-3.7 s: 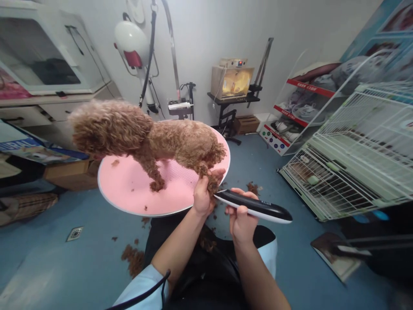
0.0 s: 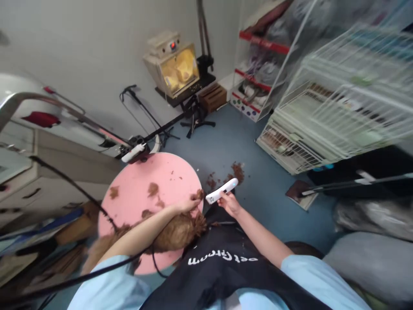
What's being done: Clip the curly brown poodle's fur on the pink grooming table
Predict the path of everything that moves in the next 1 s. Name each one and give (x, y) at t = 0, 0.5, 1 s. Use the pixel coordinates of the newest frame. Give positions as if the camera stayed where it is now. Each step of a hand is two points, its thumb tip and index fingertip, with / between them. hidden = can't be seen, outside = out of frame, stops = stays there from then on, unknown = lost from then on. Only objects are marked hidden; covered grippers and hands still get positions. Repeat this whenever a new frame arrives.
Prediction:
black and white electric clipper: (222, 190) (214, 182) (206, 180)
curly brown poodle: (158, 238) (145, 243) (141, 245)
left hand: (201, 204)/(198, 206) (194, 200)/(195, 203) (196, 200)/(195, 203)
right hand: (217, 192)/(219, 194) (205, 187)/(208, 186) (197, 189)/(200, 188)

